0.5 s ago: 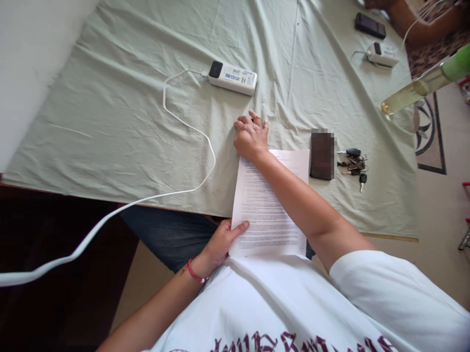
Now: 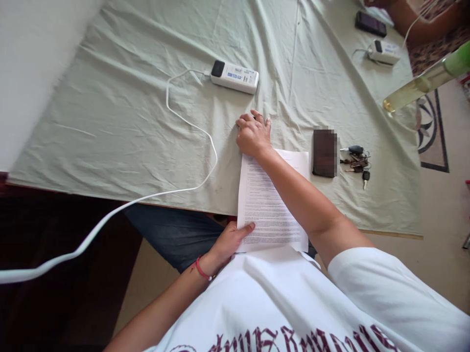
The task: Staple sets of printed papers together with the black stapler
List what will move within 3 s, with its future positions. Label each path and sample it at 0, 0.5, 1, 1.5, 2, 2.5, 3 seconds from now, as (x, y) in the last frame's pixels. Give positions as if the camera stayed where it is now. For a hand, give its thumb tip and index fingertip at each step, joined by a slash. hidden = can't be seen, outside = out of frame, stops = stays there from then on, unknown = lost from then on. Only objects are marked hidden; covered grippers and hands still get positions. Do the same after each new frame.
left hand: (259, 224)/(262, 227) (259, 232)/(261, 230) (260, 231)/(261, 226) (256, 231)/(257, 224) (257, 237)/(256, 225) (244, 224)/(249, 222) (243, 229)/(240, 228)
right hand: (240, 127)/(233, 126) (254, 127)/(252, 118) (302, 194)/(296, 183) (304, 192)/(300, 185) (309, 191)/(311, 183) (303, 191)/(308, 198) (305, 189)/(305, 189)

